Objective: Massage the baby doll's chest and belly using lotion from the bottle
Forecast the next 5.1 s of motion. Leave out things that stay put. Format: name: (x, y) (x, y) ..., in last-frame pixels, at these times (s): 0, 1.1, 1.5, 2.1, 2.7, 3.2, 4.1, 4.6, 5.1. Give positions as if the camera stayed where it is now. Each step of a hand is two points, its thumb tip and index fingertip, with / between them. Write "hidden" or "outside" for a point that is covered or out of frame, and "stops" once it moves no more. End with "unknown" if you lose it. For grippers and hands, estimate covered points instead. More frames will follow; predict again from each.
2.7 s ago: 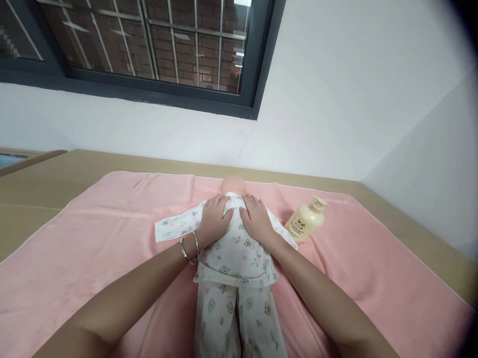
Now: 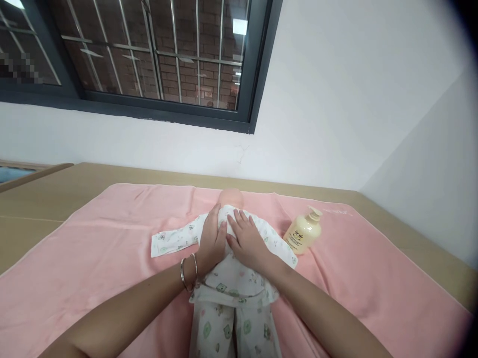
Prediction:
left hand: (224, 221)/(220, 204) (266, 316)/(283, 284) (292, 195)/(296, 199) (272, 194)/(284, 196) (228, 199)/(248, 203) (214, 199)/(233, 192) unknown
right hand: (231, 230)/(231, 212) (307, 249)/(293, 215) (334, 222)/(319, 212) (322, 214)/(320, 222) (205, 264)/(219, 221) (210, 257)/(223, 213) unknown

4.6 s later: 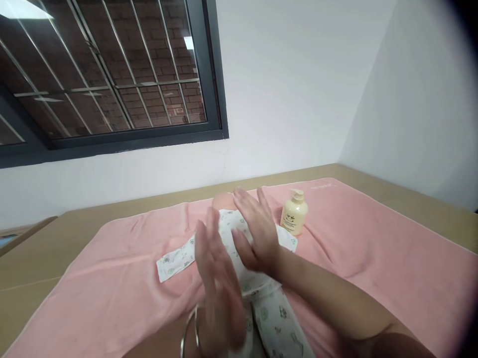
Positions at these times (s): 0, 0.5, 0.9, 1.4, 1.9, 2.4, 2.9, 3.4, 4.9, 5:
right hand: (232, 235)/(225, 206) (223, 223)/(218, 218) (226, 223)/(222, 213) (222, 241)/(212, 233) (225, 243)/(215, 236) (225, 233)/(223, 216) (226, 246)/(217, 231) (229, 227)/(226, 214) (235, 229)/(229, 218) (237, 221)/(234, 211)

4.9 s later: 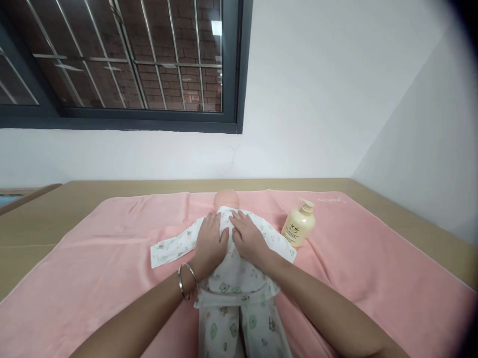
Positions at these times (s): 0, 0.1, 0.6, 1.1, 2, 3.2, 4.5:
left hand: (225, 229)/(223, 215) (225, 228)/(218, 213) (226, 231)/(221, 214) (224, 232)/(219, 215) (226, 239)/(233, 233) (221, 230)/(223, 222) (224, 232)/(222, 218)
right hand: (235, 229)/(230, 216) (238, 222)/(236, 210) (237, 221)/(238, 209) (235, 225)/(236, 211) (232, 257)/(229, 234) (230, 235)/(224, 221) (235, 223)/(238, 211)

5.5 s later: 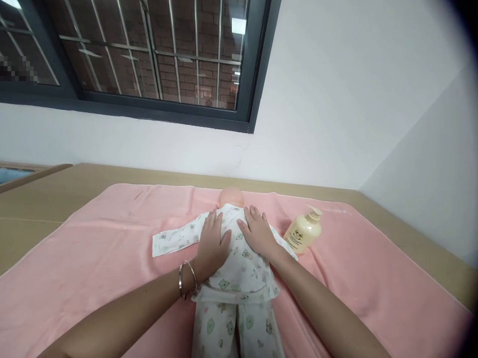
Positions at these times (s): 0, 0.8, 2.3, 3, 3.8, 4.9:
baby doll in white patterned pajamas: (235, 270) (234, 270) (233, 270) (234, 259) stops
left hand: (227, 231)/(225, 215) (227, 234)/(233, 222) (233, 256)/(233, 231) (268, 205)/(274, 193) (288, 188)/(304, 188) (220, 201)/(242, 196)
right hand: (239, 222)/(243, 210) (234, 230)/(232, 215) (230, 238)/(226, 217) (248, 267)/(236, 257) (291, 195)/(305, 186) (203, 274)/(210, 224)

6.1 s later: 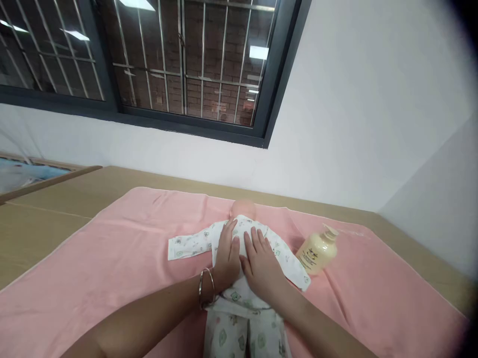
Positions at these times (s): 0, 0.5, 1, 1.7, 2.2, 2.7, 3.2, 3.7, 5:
left hand: (234, 237)/(236, 220) (234, 236)/(229, 220) (238, 240)/(238, 227) (240, 244)/(240, 227) (247, 247)/(243, 228) (241, 242)/(244, 229) (241, 240)/(240, 225) (241, 245)/(245, 234) (239, 238)/(241, 226)
right hand: (242, 254)/(242, 232) (248, 249)/(251, 230) (251, 235)/(254, 222) (251, 247)/(253, 230) (255, 239)/(256, 225) (254, 235)/(258, 223) (256, 231)/(259, 220) (246, 257)/(248, 236) (248, 252)/(248, 235)

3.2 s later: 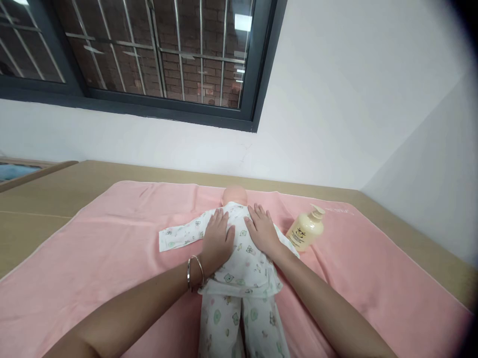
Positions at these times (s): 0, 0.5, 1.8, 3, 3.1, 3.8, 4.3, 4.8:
left hand: (231, 227)/(230, 214) (232, 233)/(236, 222) (230, 226)/(232, 214) (228, 216)/(224, 205) (230, 223)/(227, 209) (231, 229)/(235, 216) (235, 236)/(238, 221) (228, 226)/(229, 213)
right hand: (247, 218)/(249, 207) (237, 244)/(239, 223) (239, 239)/(238, 222) (241, 216)/(240, 205) (242, 219)/(245, 207) (236, 239)/(234, 220) (241, 236)/(239, 217) (237, 231)/(234, 214)

